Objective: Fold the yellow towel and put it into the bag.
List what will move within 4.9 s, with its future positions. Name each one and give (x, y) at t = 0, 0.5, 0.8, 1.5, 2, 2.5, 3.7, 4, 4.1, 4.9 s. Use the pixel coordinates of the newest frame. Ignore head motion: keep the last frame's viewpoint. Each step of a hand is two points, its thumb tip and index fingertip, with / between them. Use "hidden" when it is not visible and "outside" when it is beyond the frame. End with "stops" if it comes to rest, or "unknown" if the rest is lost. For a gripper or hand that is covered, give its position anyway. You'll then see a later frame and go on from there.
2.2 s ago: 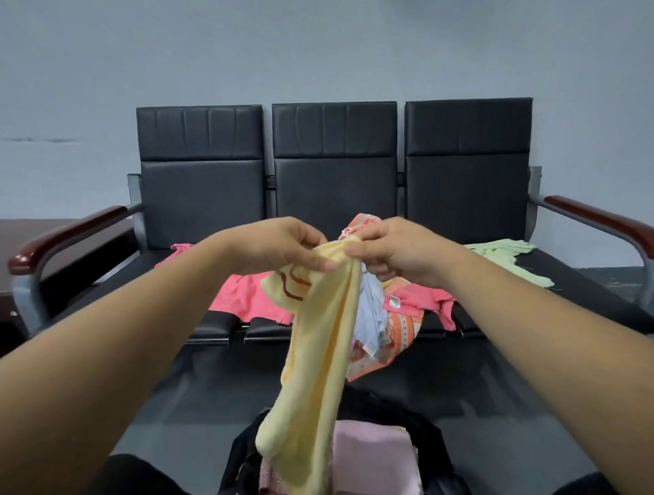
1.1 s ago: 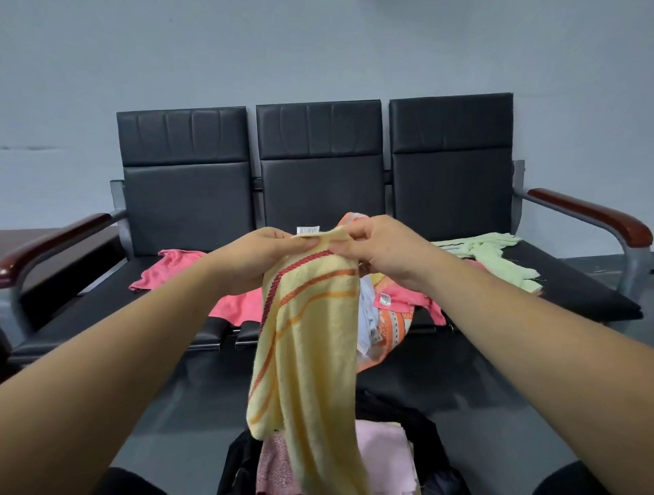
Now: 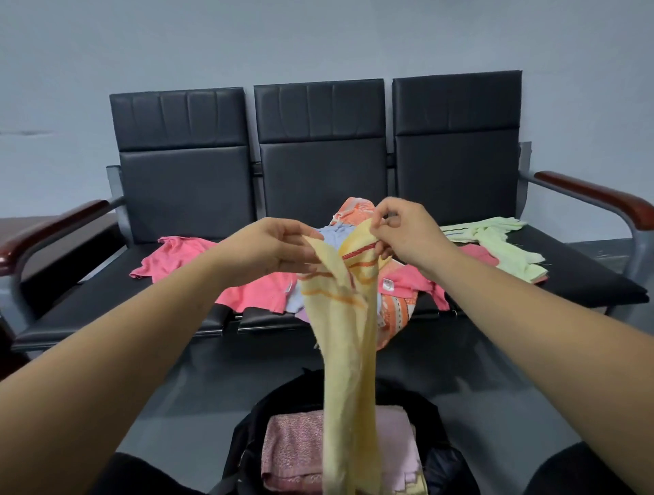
yellow towel with red and orange stripes: (347, 357) (331, 360) (354, 344) (347, 271) (346, 287) (352, 285) (338, 304) (337, 311) (335, 316) (346, 307)
left hand: (310, 255)/(319, 248) (320, 243)/(312, 256) (292, 296)/(289, 295) (298, 148)/(301, 158) (296, 168)/(298, 180) (339, 299)/(338, 292) (311, 264)/(319, 261) (317, 251)/(325, 248) (317, 266)/(324, 251) (319, 254)/(326, 248)
right hand: (384, 233)/(375, 230) (335, 262)/(347, 272) (360, 239)/(364, 243) (397, 151)/(397, 146) (358, 167)/(354, 166) (362, 178)/(362, 176) (359, 256)/(358, 258) (358, 256)/(347, 258) (358, 263)/(351, 263) (381, 259)/(371, 251)

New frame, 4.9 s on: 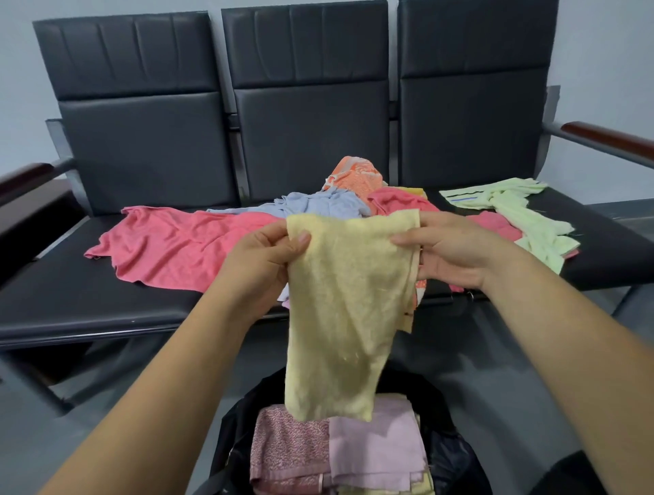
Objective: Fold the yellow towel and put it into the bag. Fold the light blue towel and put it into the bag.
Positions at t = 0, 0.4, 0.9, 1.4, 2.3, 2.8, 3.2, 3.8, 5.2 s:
yellow towel with red and orange stripes: (345, 306) (363, 290) (350, 278) (347, 283) (362, 324) (342, 315) (349, 294) (333, 299) (293, 436)
left hand: (308, 238)/(318, 229) (303, 239)/(316, 213) (290, 228)/(303, 227) (284, 217)/(292, 215) (318, 280)/(327, 259) (311, 248)/(310, 238) (309, 261)/(310, 262) (291, 283)/(288, 267) (274, 426)/(261, 419)
right hand: (392, 242)/(377, 230) (398, 217)/(378, 210) (396, 204)/(376, 201) (394, 211)/(394, 208) (373, 278)/(365, 266) (381, 240)/(377, 228) (369, 265)/(370, 256) (362, 284)/(362, 256) (317, 434)/(328, 424)

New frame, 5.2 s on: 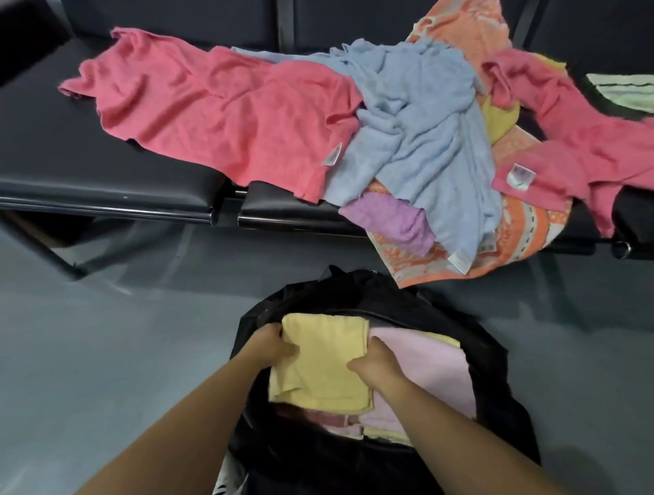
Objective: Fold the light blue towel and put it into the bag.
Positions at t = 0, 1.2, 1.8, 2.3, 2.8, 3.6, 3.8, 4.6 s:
yellow towel with red and orange stripes: (322, 362) (328, 375) stops
light blue towel: (429, 143) (413, 140) (410, 137) (410, 187) (396, 202) (418, 250) (402, 241) (392, 249)
left hand: (300, 344)/(285, 331) (382, 187)/(370, 151) (417, 102)/(402, 148) (517, 217)/(523, 224) (437, 143)/(447, 122) (511, 145)/(494, 136) (480, 65)/(478, 110) (322, 134)/(304, 122)
right hand: (348, 362)/(361, 352) (447, 220)/(457, 198) (473, 151)/(473, 117) (489, 135)/(449, 169) (511, 112)/(462, 164) (510, 121)/(454, 147) (530, 103)/(475, 102) (565, 153)/(569, 116)

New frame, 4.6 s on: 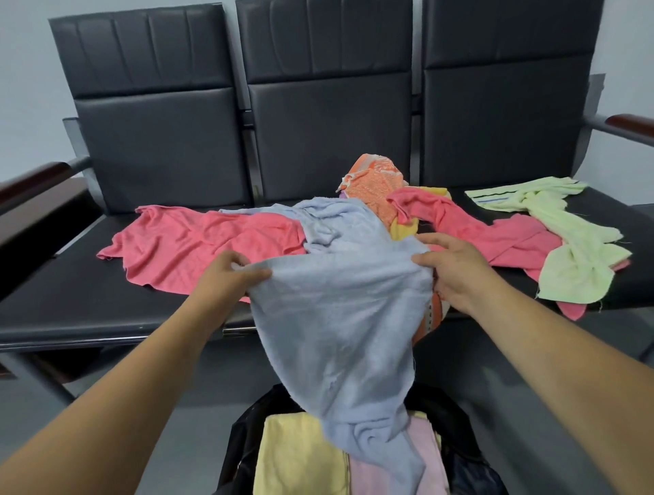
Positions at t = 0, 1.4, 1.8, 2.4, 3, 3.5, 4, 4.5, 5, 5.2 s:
light blue towel: (345, 337) (350, 390) (355, 373) (378, 281) (366, 309) (360, 339) (352, 363) (362, 328) (382, 320) (373, 313)
left hand: (269, 271)/(257, 266) (323, 291)/(319, 300) (301, 320)/(281, 319) (292, 78)/(278, 103) (254, 2)/(254, 24) (342, 81)/(348, 117) (354, 256)/(367, 253) (330, 225)/(351, 231) (338, 242)/(350, 249) (329, 226)/(347, 240)
right hand: (412, 261)/(407, 242) (324, 307)/(330, 299) (367, 276)/(375, 282) (465, 69)/(478, 60) (483, 30)/(472, 19) (394, 118)/(363, 127) (394, 254)/(390, 255) (376, 259)/(357, 254) (412, 248)/(392, 244) (413, 270)/(395, 269)

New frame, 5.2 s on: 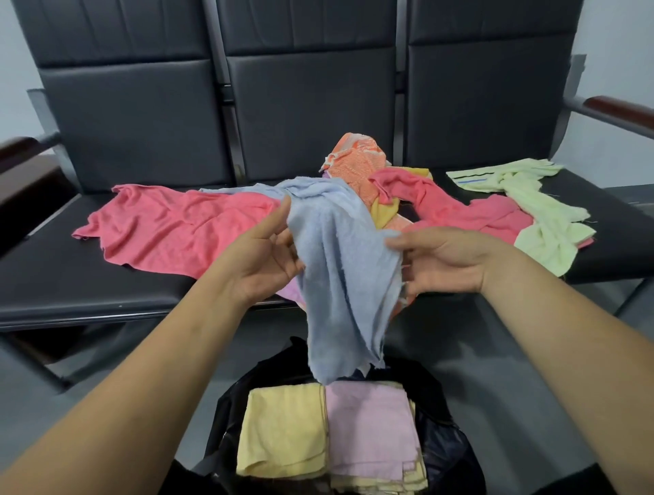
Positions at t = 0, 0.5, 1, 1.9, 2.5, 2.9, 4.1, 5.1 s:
light blue towel: (345, 286) (350, 309) (338, 300) (346, 275) (340, 272) (334, 256) (336, 303) (338, 284)
left hand: (301, 201)/(320, 216) (300, 227)/(305, 226) (303, 245)/(309, 238) (290, 218)/(293, 225) (278, 204)/(282, 209) (287, 221)/(278, 169) (306, 239)/(306, 232) (299, 254)/(300, 229)
right hand: (384, 245)/(368, 245) (385, 225)/(379, 223) (381, 236)/(373, 235) (391, 205)/(377, 204) (389, 204)/(388, 199) (364, 238)/(375, 171) (372, 235)/(371, 226) (367, 264)/(367, 236)

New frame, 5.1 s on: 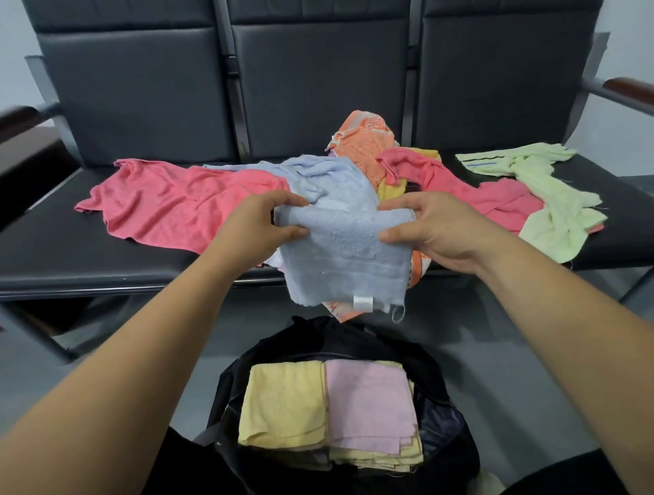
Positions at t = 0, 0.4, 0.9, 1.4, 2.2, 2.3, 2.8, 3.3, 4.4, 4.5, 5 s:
light blue towel: (345, 257) (353, 259) (381, 364) (366, 402) stops
light blue towel: (325, 182) (325, 182) (325, 182) (325, 182) (325, 182) (325, 182) (313, 205) (301, 258) (183, 188) hidden (377, 128)
left hand: (305, 229)/(307, 203) (310, 214)/(311, 219) (346, 328)/(342, 334) (338, 365)/(325, 366) (331, 269)/(330, 271) (335, 265)/(330, 267) (327, 219)/(340, 237) (338, 278)/(343, 280) outside unknown
right hand: (374, 240)/(375, 212) (395, 222)/(391, 215) (413, 327)/(403, 324) (396, 374)/(402, 373) (387, 266)/(389, 271) (375, 262)/(384, 264) (329, 255)/(336, 262) (330, 253)/(326, 260) (397, 47)/(320, 68) unknown

